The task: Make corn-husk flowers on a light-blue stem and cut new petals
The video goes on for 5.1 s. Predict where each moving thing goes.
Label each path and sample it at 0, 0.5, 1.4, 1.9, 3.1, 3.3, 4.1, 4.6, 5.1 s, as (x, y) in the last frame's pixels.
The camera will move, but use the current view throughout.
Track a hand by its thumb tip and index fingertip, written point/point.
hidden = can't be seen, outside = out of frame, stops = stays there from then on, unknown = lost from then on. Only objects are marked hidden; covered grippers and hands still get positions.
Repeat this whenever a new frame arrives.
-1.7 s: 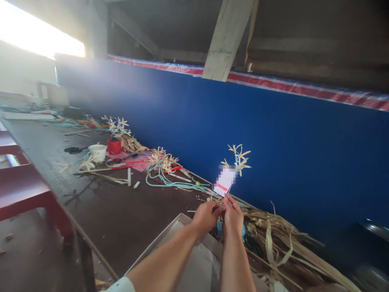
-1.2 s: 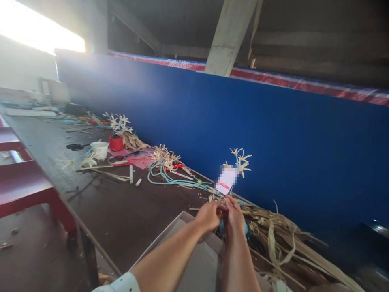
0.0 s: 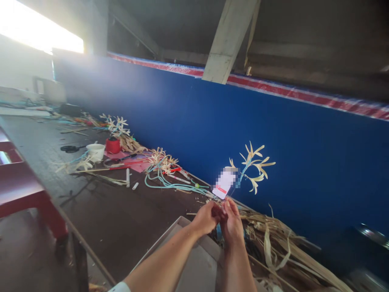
corn-husk flower sprig on light-blue stem: (248, 169) (243, 169) (243, 169) (238, 167) (231, 165) (245, 168) (276, 186) (260, 176) (252, 177)
left hand: (218, 219)/(220, 213) (219, 219)/(222, 214) (221, 221)/(224, 215) (222, 223)/(223, 214) (222, 218)/(224, 215) (223, 210)/(224, 214) (228, 219)/(230, 222) (232, 228)/(230, 231) (231, 230)/(226, 233)
right hand: (227, 203)/(226, 199) (226, 202)/(226, 199) (227, 203)/(227, 199) (227, 203)/(226, 199) (224, 202)/(226, 197) (229, 201)/(232, 195) (246, 199)/(251, 195) (235, 199)/(239, 196) (232, 200)/(235, 197)

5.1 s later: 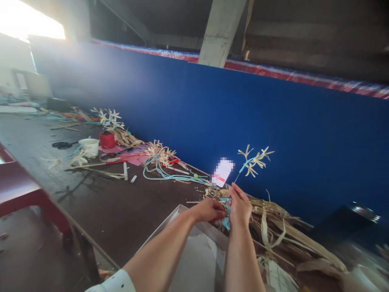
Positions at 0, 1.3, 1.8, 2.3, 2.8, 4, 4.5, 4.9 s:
corn-husk flower sprig on light-blue stem: (249, 164) (206, 147) (196, 133) (162, 110) (125, 124) (115, 141) (116, 144) (123, 140)
left hand: (229, 215)/(225, 218) (212, 182)/(211, 182) (205, 172)/(204, 171) (165, 161)/(163, 158) (119, 182)/(118, 177) (116, 189)/(118, 185) (126, 177)/(127, 175) (129, 176)/(131, 174)
right hand: (230, 186)/(233, 184) (218, 182)/(213, 183) (211, 186)/(207, 186) (216, 188)/(216, 183) (217, 183)/(214, 180) (215, 182)/(211, 179) (192, 196)/(188, 192) (189, 208)/(185, 203)

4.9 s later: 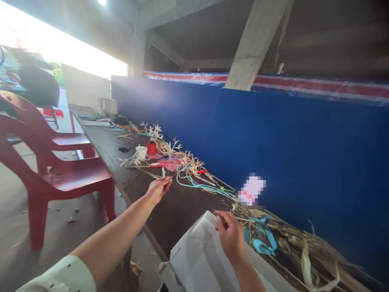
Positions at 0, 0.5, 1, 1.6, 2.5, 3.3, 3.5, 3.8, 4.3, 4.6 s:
corn-husk flower sprig on light-blue stem: (171, 151) (163, 150) (168, 150) (168, 155) (172, 162) (181, 165) (180, 162) stops
left hand: (170, 179)/(171, 178) (167, 178)/(168, 178) (170, 179)/(170, 178) (165, 182)/(167, 182) (168, 186)/(169, 186) (170, 180)/(167, 181) (177, 175)/(176, 170) (227, 192)/(225, 185) (242, 214)/(242, 209) (253, 221)/(256, 220)
right hand: (220, 217)/(215, 212) (219, 223)/(215, 218) (218, 224)/(214, 220) (217, 225)/(211, 222) (217, 226)/(212, 223) (221, 224)/(216, 219) (231, 220)/(228, 214) (246, 217)/(244, 217) (255, 217)/(250, 221) (258, 218)/(253, 219)

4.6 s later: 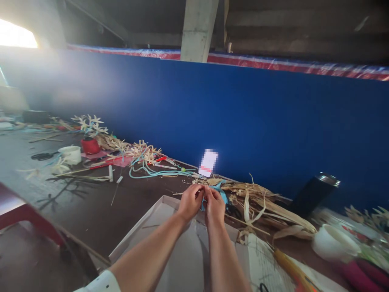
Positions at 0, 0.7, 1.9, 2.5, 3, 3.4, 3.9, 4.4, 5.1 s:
left hand: (203, 190)/(207, 189) (204, 188)/(202, 190) (204, 188)/(205, 187) (203, 187)/(201, 190) (193, 180)/(196, 186) (197, 184)/(198, 190) (197, 190)/(198, 194) (198, 192)/(199, 194) (202, 190)/(205, 192)
right hand: (207, 186)/(205, 188) (207, 187)/(206, 193) (206, 187)/(205, 189) (205, 187)/(205, 189) (226, 185)/(230, 191) (227, 185)/(228, 187) (215, 191)/(216, 188) (213, 200)/(213, 194) (209, 189)/(211, 185)

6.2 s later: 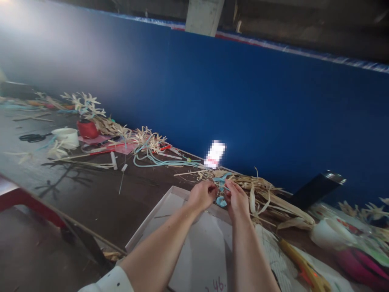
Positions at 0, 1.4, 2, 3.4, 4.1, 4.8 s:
dried corn husk piece: hidden (249, 197) (238, 173) (220, 173) (218, 172) (223, 173)
left hand: (216, 190)/(217, 191) (209, 186)/(211, 182) (213, 182)/(214, 181) (220, 189)/(219, 187) (222, 190)/(219, 191) (221, 186)/(220, 191)
right hand: (226, 180)/(226, 181) (245, 203)/(257, 200) (229, 180)/(231, 181) (223, 181)/(224, 181) (221, 182)/(220, 179) (223, 182)/(223, 183)

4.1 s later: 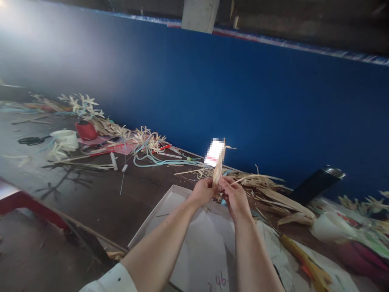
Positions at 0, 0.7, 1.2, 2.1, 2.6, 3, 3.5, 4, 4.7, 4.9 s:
dried corn husk piece: (218, 170) (223, 171) (217, 173) (212, 168) (213, 170) (207, 169) (196, 163) (214, 170) (219, 173) (221, 171)
left hand: (222, 188)/(219, 189) (221, 183)/(220, 189) (218, 179)/(216, 184) (216, 178)/(215, 178) (217, 178)/(215, 180) (213, 176)/(211, 179) (203, 169)/(202, 171) (216, 179)/(215, 181) (216, 182)/(214, 185) (215, 181)/(215, 185)
right hand: (221, 179)/(220, 177) (223, 179)/(223, 180) (220, 180)/(220, 182) (223, 180)/(227, 175) (223, 178)/(223, 178) (230, 176)/(231, 178) (242, 180)/(241, 183) (220, 179)/(219, 178) (220, 181)/(219, 183) (219, 181)/(218, 182)

